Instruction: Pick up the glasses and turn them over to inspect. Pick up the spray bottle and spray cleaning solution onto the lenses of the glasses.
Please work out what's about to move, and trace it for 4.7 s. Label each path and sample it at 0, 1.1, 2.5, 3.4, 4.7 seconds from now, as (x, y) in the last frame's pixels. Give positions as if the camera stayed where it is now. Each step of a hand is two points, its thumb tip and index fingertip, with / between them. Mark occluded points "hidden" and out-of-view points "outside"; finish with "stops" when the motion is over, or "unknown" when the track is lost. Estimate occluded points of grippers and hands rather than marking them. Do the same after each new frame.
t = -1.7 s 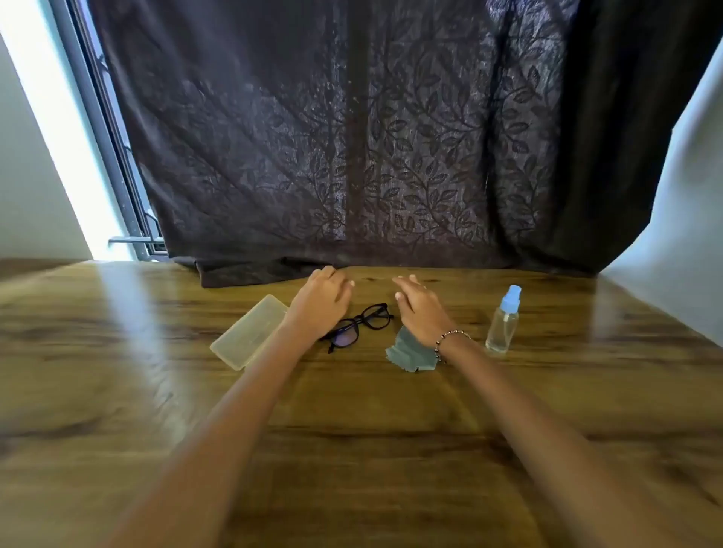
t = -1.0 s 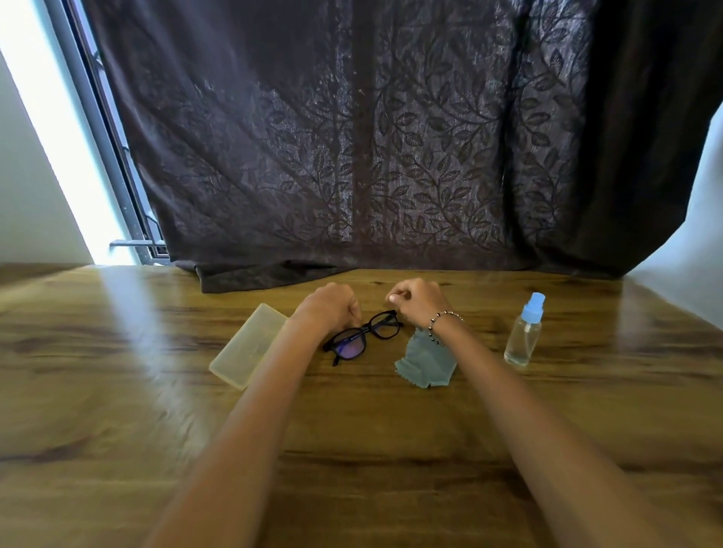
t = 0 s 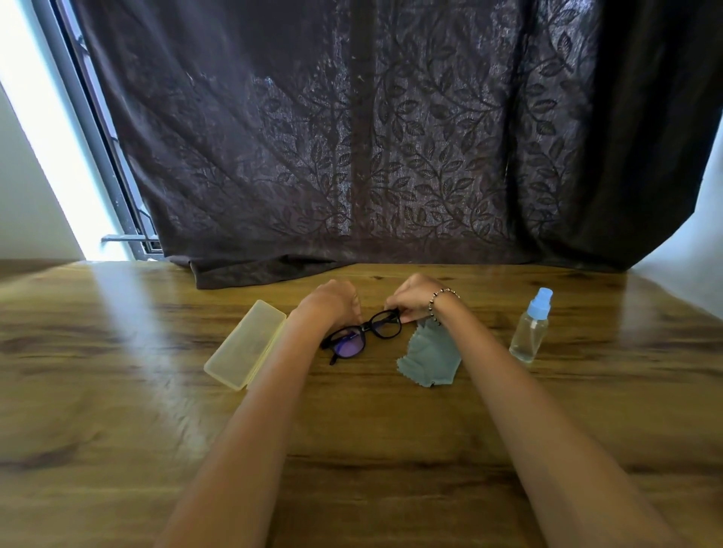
black-framed glasses: (366, 331) (362, 297) (392, 288) (405, 252) (404, 218)
clear spray bottle with blue nozzle: (531, 328) (531, 328) (531, 328) (531, 328) (477, 224)
left hand: (359, 320)/(361, 321) (335, 260)/(337, 269) (349, 299)/(360, 292) (359, 260)/(363, 247) (349, 230)/(354, 214)
right hand: (382, 306)/(389, 306) (381, 284)/(385, 282) (419, 273)/(421, 273) (443, 264)/(440, 263) (466, 198)/(444, 172)

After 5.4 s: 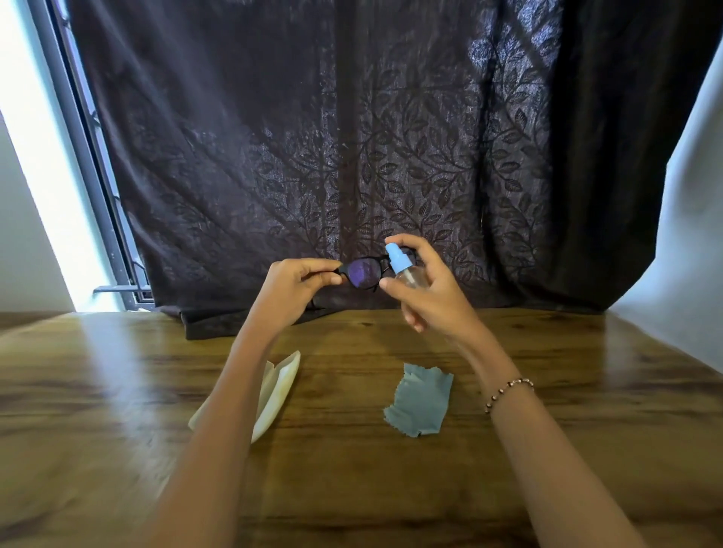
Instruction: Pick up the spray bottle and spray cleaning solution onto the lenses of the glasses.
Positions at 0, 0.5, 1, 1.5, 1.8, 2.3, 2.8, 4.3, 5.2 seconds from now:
clear spray bottle with blue nozzle: (410, 277) (383, 290) (382, 290) (381, 292) (381, 287) (384, 290) (377, 294) (380, 295) (417, 283)
right hand: (380, 279)/(387, 240) (375, 299)/(361, 258) (376, 299)/(362, 261) (377, 301)/(360, 262) (367, 288)/(364, 248) (368, 290)/(366, 250) (367, 293)/(358, 255) (363, 299)/(365, 260) (405, 293)/(403, 246)

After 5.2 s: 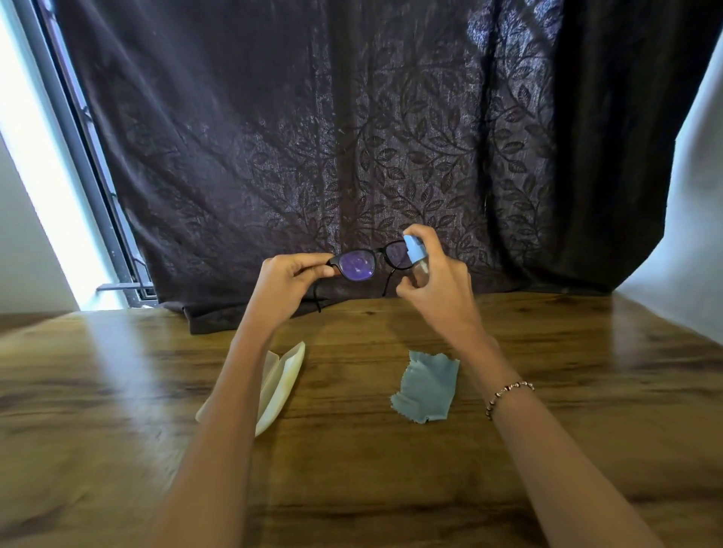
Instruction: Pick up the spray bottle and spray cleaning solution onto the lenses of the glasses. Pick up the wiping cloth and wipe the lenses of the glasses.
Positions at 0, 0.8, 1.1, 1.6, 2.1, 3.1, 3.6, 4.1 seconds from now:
clear spray bottle with blue nozzle: (420, 268) (411, 267) (378, 284) (401, 274) (483, 303) (479, 324) stops
left hand: (325, 268)/(327, 252) (325, 268)/(327, 252) (325, 268)/(328, 252) (325, 268)/(327, 252) (332, 273)/(334, 256) stops
right hand: (408, 279)/(405, 231) (393, 277)/(395, 231) (375, 289)/(359, 246) (379, 281)/(387, 240) (473, 291)/(489, 263) (448, 316)/(480, 277) (404, 352)/(420, 354) (416, 342)/(423, 350)

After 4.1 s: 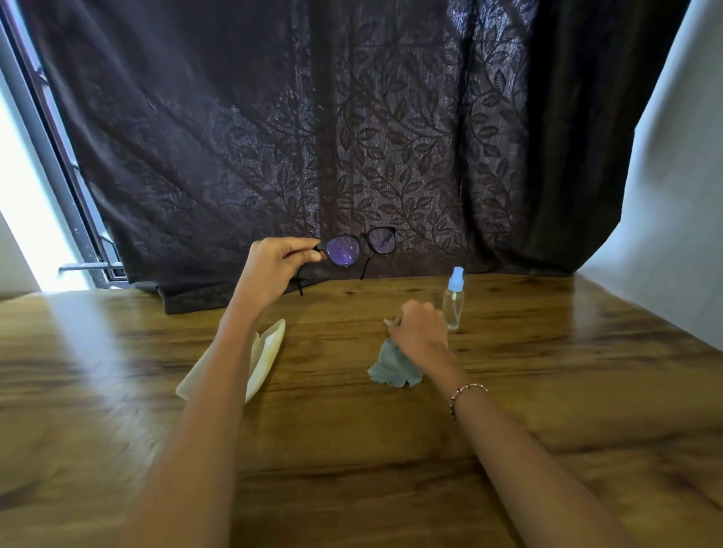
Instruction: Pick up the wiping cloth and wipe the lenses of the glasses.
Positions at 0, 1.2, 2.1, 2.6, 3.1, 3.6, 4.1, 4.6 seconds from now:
black-framed glasses: (361, 242) (365, 229) (365, 226) (361, 224) (357, 222) (384, 242) (390, 294) (374, 303)
gray-green wiping cloth: (396, 360) (351, 254) (347, 223) (338, 224) (354, 221) (367, 243) (380, 310) (363, 326)
left hand: (312, 253)/(314, 237) (315, 243)/(322, 225) (315, 237)/(321, 219) (309, 236)/(312, 219) (314, 235)/(316, 217) (337, 252)/(342, 236) (339, 314)/(351, 292) (338, 324)/(340, 324)
right hand: (393, 319)/(401, 326) (361, 249)/(353, 229) (356, 268)/(342, 224) (354, 268)/(337, 225) (357, 257)/(353, 216) (376, 275)/(364, 238) (386, 336)/(374, 298) (373, 357)/(357, 311)

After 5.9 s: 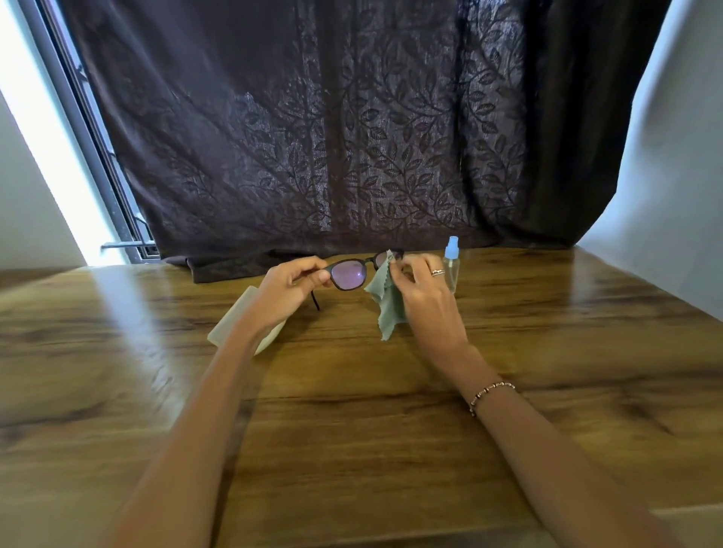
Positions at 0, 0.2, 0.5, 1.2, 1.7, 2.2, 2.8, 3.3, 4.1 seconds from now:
gray-green wiping cloth: (386, 294) (382, 291) (375, 284) (375, 282) (380, 283) (380, 280) (380, 271) (403, 293) (418, 316)
left hand: (325, 272)/(334, 275) (326, 272)/(335, 276) (325, 270)/(334, 270) (322, 268)/(331, 265) (319, 265)/(330, 269) (318, 265)/(329, 267) (325, 266)/(334, 271) (317, 260)/(328, 263) (318, 264)/(331, 267)
right hand: (404, 297)/(399, 265) (394, 297)/(390, 260) (387, 290)/(389, 260) (390, 293)/(387, 260) (392, 292)/(392, 258) (388, 291)/(390, 259) (380, 290)/(385, 257) (416, 273)/(411, 258) (412, 278)/(408, 256)

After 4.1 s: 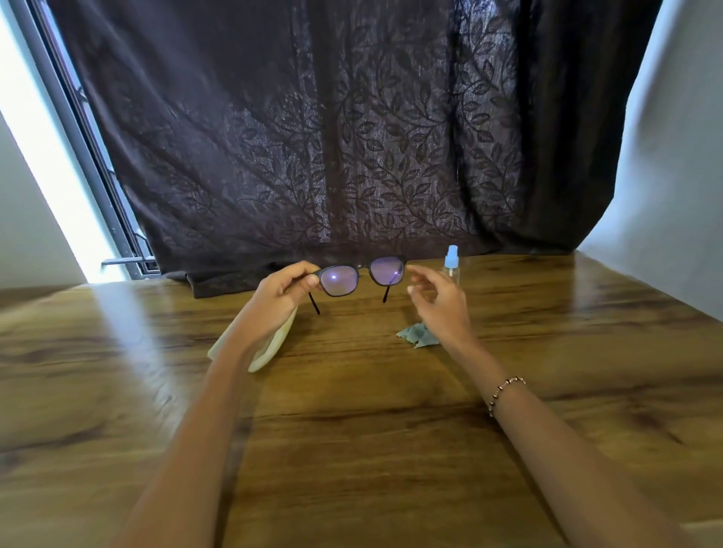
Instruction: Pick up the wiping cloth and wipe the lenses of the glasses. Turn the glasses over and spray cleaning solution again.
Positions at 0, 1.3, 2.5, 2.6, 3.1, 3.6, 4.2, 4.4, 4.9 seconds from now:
black-framed glasses: (363, 272) (352, 294) (341, 281) (341, 277) (335, 278) (325, 276) (358, 269) stops
clear spray bottle with blue nozzle: (451, 273) (451, 273) (449, 274) (448, 274) (416, 256) (406, 255) (363, 283) stops
left hand: (317, 277)/(330, 280) (344, 259)/(339, 254) (295, 267)/(308, 261) (294, 264)/(306, 259) (291, 267)/(302, 264) (282, 264)/(291, 260) (312, 269)/(321, 266) stops
right hand: (413, 289)/(408, 267) (389, 258)/(388, 238) (440, 275)/(462, 238) (438, 272)/(454, 235) (419, 237)/(415, 219) (399, 239)/(399, 218) (356, 295)/(340, 260) (361, 294)/(343, 260) (362, 293)/(344, 259)

